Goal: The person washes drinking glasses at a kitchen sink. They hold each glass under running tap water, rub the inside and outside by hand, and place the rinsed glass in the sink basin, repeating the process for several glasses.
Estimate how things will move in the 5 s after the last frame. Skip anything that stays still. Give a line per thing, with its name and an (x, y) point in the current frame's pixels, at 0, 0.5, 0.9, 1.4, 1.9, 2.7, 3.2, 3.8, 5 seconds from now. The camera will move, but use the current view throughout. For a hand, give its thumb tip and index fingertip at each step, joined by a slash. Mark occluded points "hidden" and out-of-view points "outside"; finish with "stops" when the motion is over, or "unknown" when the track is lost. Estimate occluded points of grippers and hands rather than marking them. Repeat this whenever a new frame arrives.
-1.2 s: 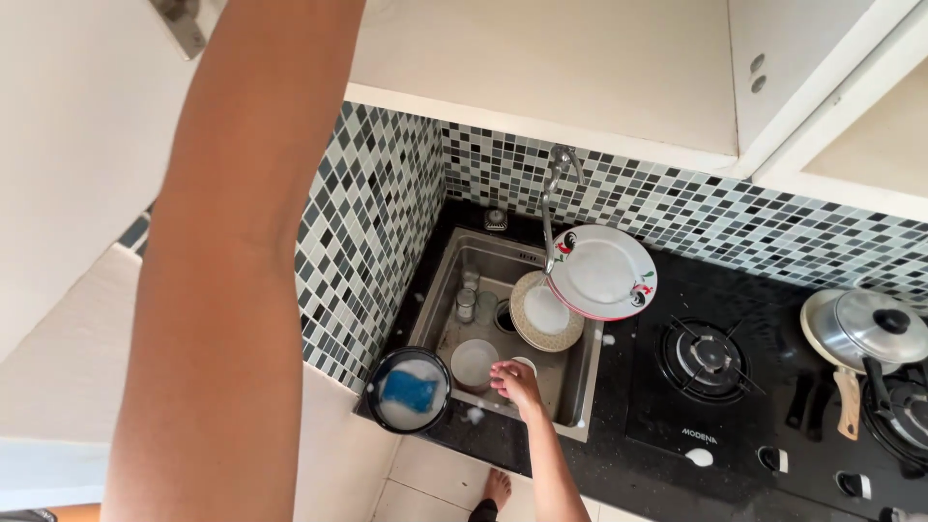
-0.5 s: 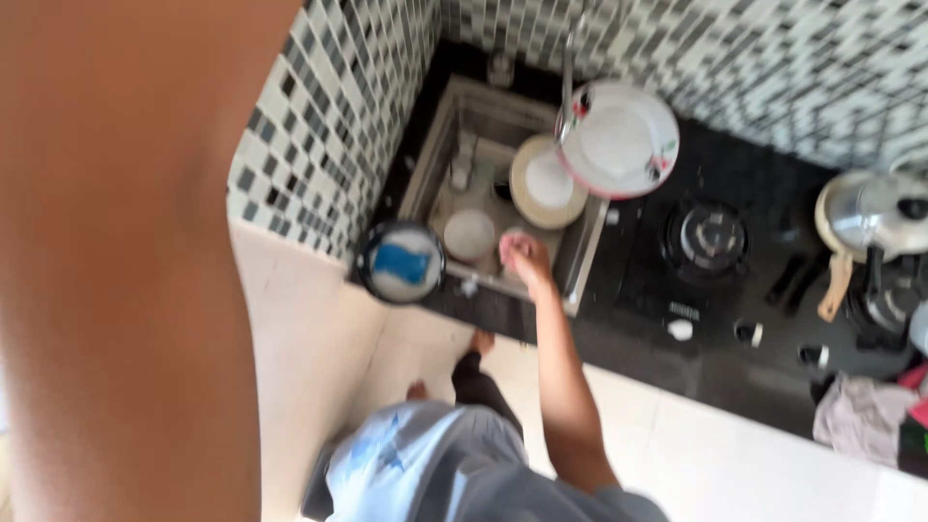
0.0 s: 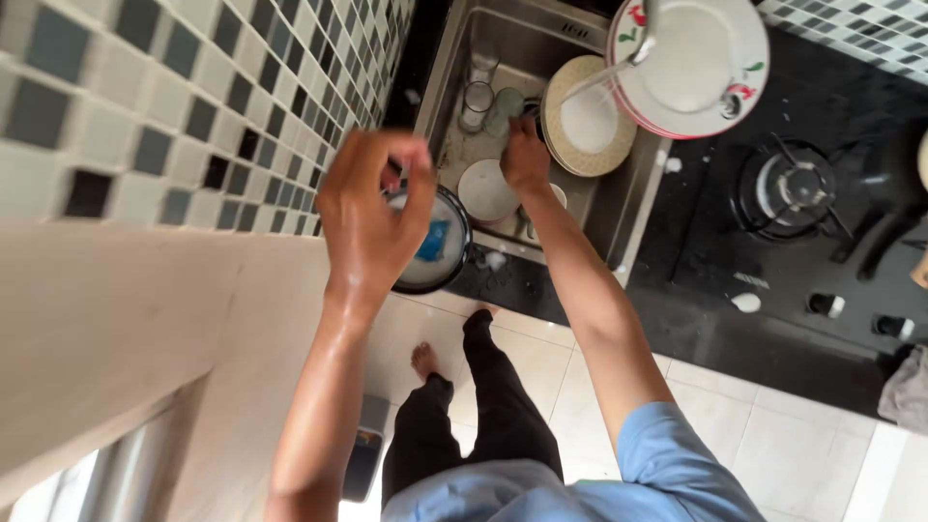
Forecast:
clear drinking glass: (505, 112) (518, 124) (547, 123) (582, 102) (588, 108) (586, 130) (570, 127) (557, 101) (560, 112)
left hand: (418, 157)/(419, 150) (419, 158)/(419, 149) (508, 146)/(501, 114) (596, 125)/(581, 76) (566, 91)/(541, 106) (551, 137)/(566, 143) (536, 110)/(542, 113) (543, 89)/(541, 93) (533, 96)/(547, 98)
right hand: (514, 148)/(513, 124) (512, 139)/(510, 137) (569, 139)/(563, 133) (606, 139)/(597, 140) (593, 116)/(599, 125) (568, 119)/(582, 96) (574, 138)/(593, 111) (577, 135)/(556, 129) (578, 127)/(563, 127)

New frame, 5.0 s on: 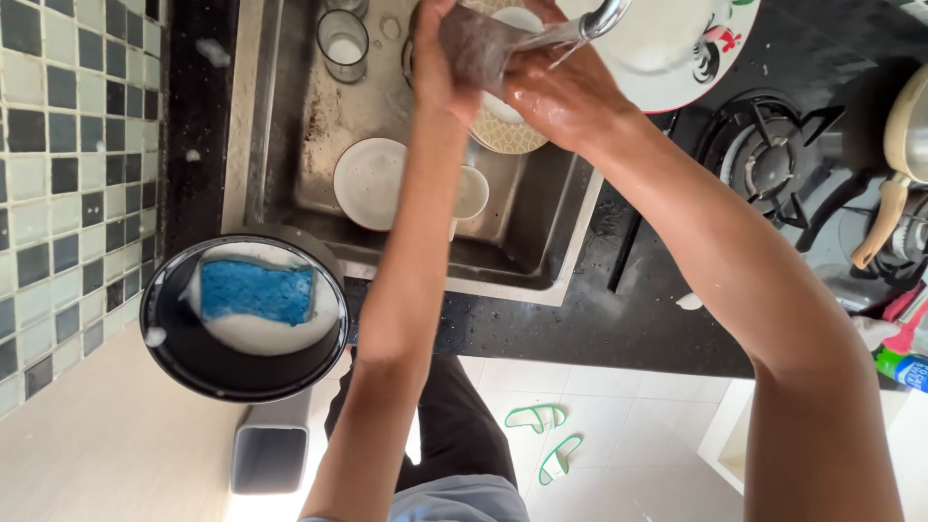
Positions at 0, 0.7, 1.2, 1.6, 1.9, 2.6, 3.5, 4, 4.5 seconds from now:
clear drinking glass: (484, 49) (482, 42) (449, 68) (491, 55) (538, 57) (486, 112) (485, 39) (476, 96) (432, 265)
left hand: (439, 1)/(463, 1) outside (409, 44)/(386, 23) (413, 50)/(427, 25) (462, 45)/(484, 21) (525, 85)/(509, 62) (499, 28)/(464, 2) (516, 107)/(493, 51) (474, 263)/(457, 247)
right hand: (513, 77)/(490, 83) (498, 98)/(472, 77) (540, 42)/(520, 39) (532, 82)/(553, 15) (539, 91)/(609, 35) (558, 101)/(519, 83) (518, 57)/(486, 45) (496, 25)/(464, 9) (444, 95)/(441, 96)

